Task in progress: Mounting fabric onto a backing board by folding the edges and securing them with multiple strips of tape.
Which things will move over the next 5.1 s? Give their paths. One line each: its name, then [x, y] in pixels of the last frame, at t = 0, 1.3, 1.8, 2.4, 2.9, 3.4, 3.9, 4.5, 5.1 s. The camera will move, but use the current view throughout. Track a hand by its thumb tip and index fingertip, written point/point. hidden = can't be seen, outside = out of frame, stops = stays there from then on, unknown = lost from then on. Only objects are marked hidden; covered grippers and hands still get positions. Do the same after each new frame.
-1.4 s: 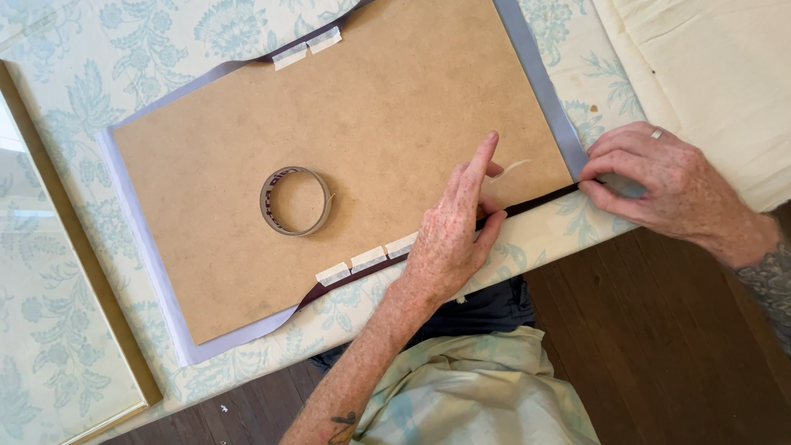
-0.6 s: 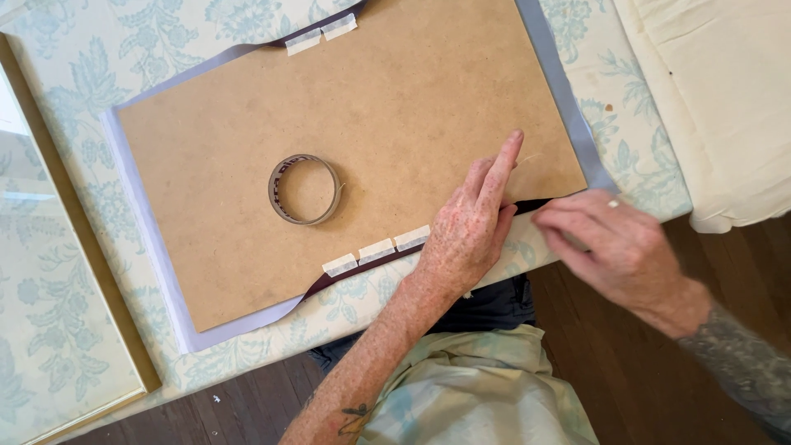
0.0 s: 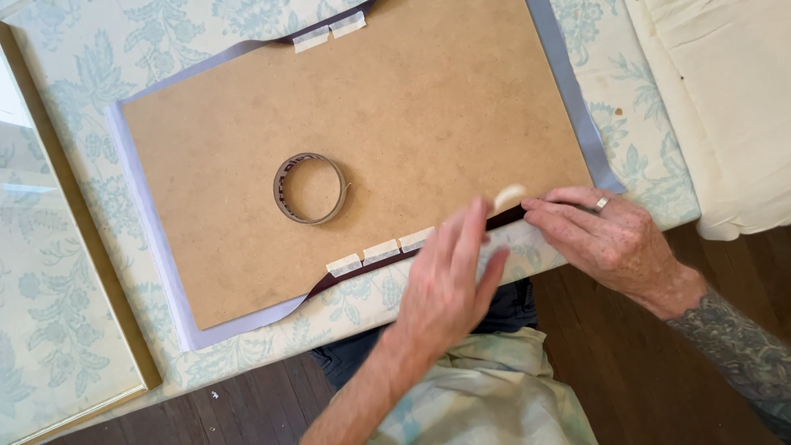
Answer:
strip of masking tape: [508, 195] [503, 210] [501, 211] [514, 216] [521, 211] [557, 223] [565, 226] [557, 216] [592, 144]
left hand: [508, 248]/[488, 201] [509, 275]/[499, 253] [518, 285]/[490, 244] [515, 288]/[513, 257] [537, 303]/[539, 256] [536, 307]/[559, 261] [539, 318]/[565, 252] [533, 288]/[545, 236] [208, 291]/[183, 268]
right hand: [538, 222]/[529, 212] [545, 224]/[536, 212] [525, 223]/[521, 210] [534, 217]/[540, 215] [533, 216]/[545, 212] [533, 219]/[545, 213] [563, 243]/[557, 208] [565, 221]/[576, 205] [568, 221]/[604, 159]

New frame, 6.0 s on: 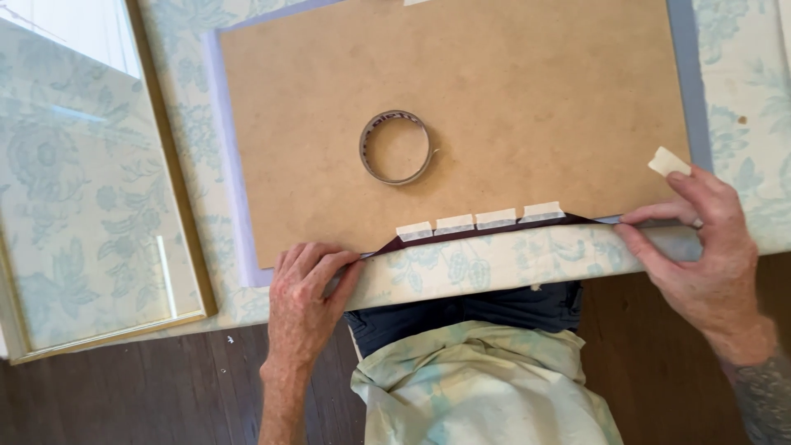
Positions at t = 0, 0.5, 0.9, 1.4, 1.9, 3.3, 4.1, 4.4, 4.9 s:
strip of masking tape: [669, 163] [673, 122] [672, 115] [636, 176] [586, 213] [578, 212] [577, 210] [579, 210] [585, 207]
left hand: [360, 264]/[354, 256] [400, 274]/[415, 247] [619, 292]/[612, 229] [599, 276]/[621, 227] [598, 282]/[623, 224] [603, 282]/[629, 225] [609, 290]/[629, 227] stops
right hand: [629, 228]/[673, 179] [637, 214]/[671, 135] [642, 208]/[673, 132] [639, 205]/[654, 172] [602, 212]/[602, 210] [587, 210]/[594, 208] [586, 209]/[594, 207] [581, 212]/[594, 208] [572, 215]/[587, 202]

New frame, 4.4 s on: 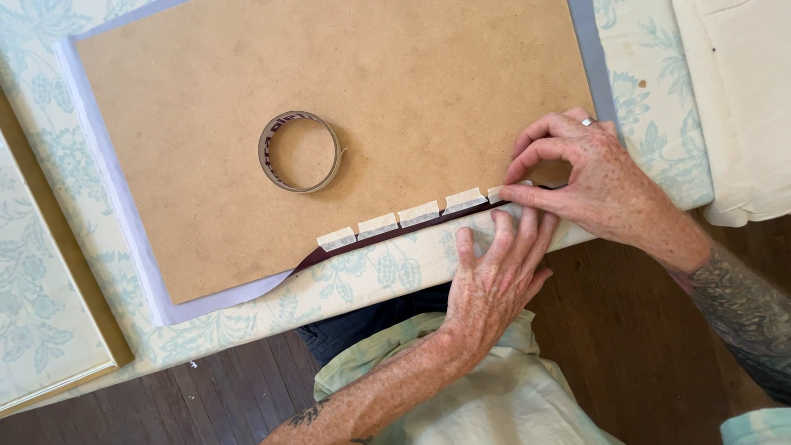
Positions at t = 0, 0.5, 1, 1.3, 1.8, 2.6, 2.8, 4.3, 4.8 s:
left hand: [545, 265]/[550, 203] [546, 267]/[549, 206] [548, 268]/[554, 201] [551, 270]/[554, 202] [553, 269]/[554, 202] [546, 274]/[556, 204] [545, 273]/[559, 206] [500, 194]/[486, 193] [498, 191]/[484, 192]
right hand: [503, 195]/[515, 189] [496, 198]/[509, 182] [516, 183]/[510, 168] [520, 182]/[516, 178] [516, 192]/[513, 169] [512, 193]/[516, 174] [511, 194]/[517, 175] [524, 193]/[524, 188] [514, 194]/[515, 189]

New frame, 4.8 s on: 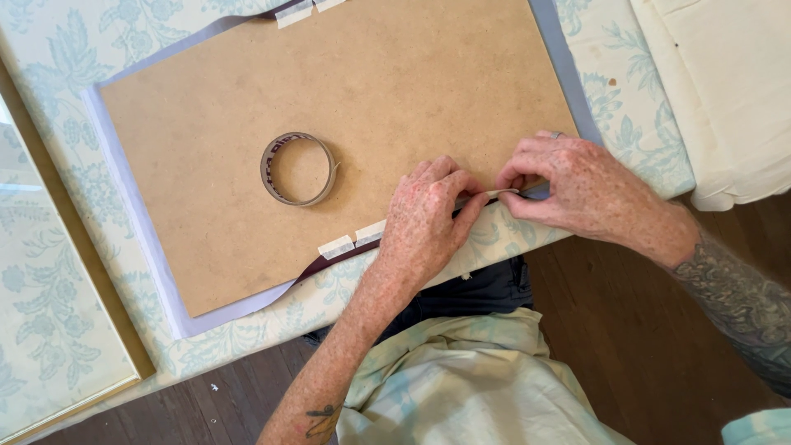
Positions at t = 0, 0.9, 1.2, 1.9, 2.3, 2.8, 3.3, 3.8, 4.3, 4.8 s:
purple fabric: [371, 246] [343, 258] [344, 258] [319, 264] [327, 263] [319, 265] [316, 264] [312, 268] [385, 242] [327, 264]
left hand: [487, 196]/[475, 199] [479, 199]/[473, 199] [480, 194]/[466, 198] [481, 189]/[471, 196] [483, 193]/[465, 197] [479, 194]/[466, 195] [473, 190]/[467, 192] [474, 184]/[467, 189] [476, 202]/[450, 194] [456, 168]/[454, 167]
right hand: [503, 199]/[504, 194] [500, 198]/[514, 189] [498, 194]/[519, 189] [500, 194]/[519, 192] [495, 192]/[518, 193] [499, 192]/[519, 191] [496, 190]/[519, 191] [495, 194]/[516, 192] [500, 195]/[530, 182] [517, 172]/[531, 165]

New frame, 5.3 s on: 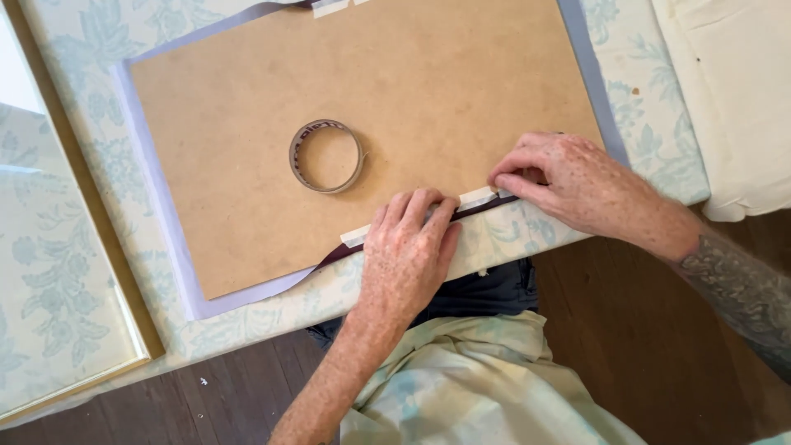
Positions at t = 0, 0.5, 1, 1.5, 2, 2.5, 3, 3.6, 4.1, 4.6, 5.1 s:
purple fabric: [350, 250] [350, 250] [350, 250] [350, 250] [354, 248] [353, 247] [339, 249] [333, 247] [480, 200] [430, 230] [430, 230]
left hand: [454, 223]/[452, 205] [453, 219]/[450, 206] [453, 217]/[448, 205] [455, 219]/[448, 206] [469, 202]/[465, 195] [469, 195]/[460, 196] [468, 200]/[465, 193] [460, 192]/[463, 186] [462, 194]/[461, 178] [456, 191]/[446, 176] [438, 190]/[430, 177]
right hand: [496, 187]/[494, 185] [491, 189]/[490, 189] [490, 190]/[491, 185] [486, 190]/[500, 186] [488, 196]/[498, 193] [495, 189]/[495, 188] [480, 202]/[491, 191] [471, 198]/[492, 195] [475, 200]/[490, 180] [488, 183]/[493, 166] [546, 152]/[544, 140]

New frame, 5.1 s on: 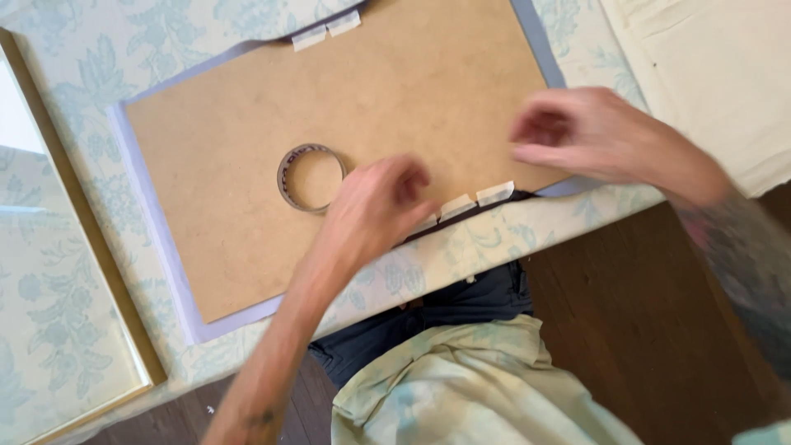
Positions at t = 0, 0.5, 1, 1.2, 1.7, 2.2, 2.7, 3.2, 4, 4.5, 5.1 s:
roll of masking tape: [313, 178] [313, 178] [313, 178] [313, 178] [313, 178] [313, 178] [306, 189] [306, 204] [304, 176] [303, 178] [295, 186]
strip of masking tape: hidden hidden hidden hidden hidden hidden hidden [365, 203] [357, 216] [353, 270] [332, 255]
purple fabric: [414, 236] [414, 236] [414, 236] [414, 236] [388, 250] [352, 263] stops
left hand: [422, 205]/[414, 194] [219, 285]/[193, 263] [201, 282]/[175, 268] [234, 293]/[199, 267] [240, 324]/[239, 319] [310, 237]/[307, 215] [335, 216]/[335, 187] [347, 218]/[351, 202] [355, 184]/[354, 179] [329, 213]/[320, 191] [282, 296]/[274, 300]
right hand: [522, 163]/[519, 151] [579, 190]/[572, 154] [586, 193]/[576, 165] [581, 212]/[578, 176] [601, 197]/[600, 179] [386, 196]/[370, 160] [368, 195]/[367, 186] [358, 215]/[357, 188] [353, 218]/[350, 208] [360, 281]/[325, 236] [330, 268]/[322, 261]

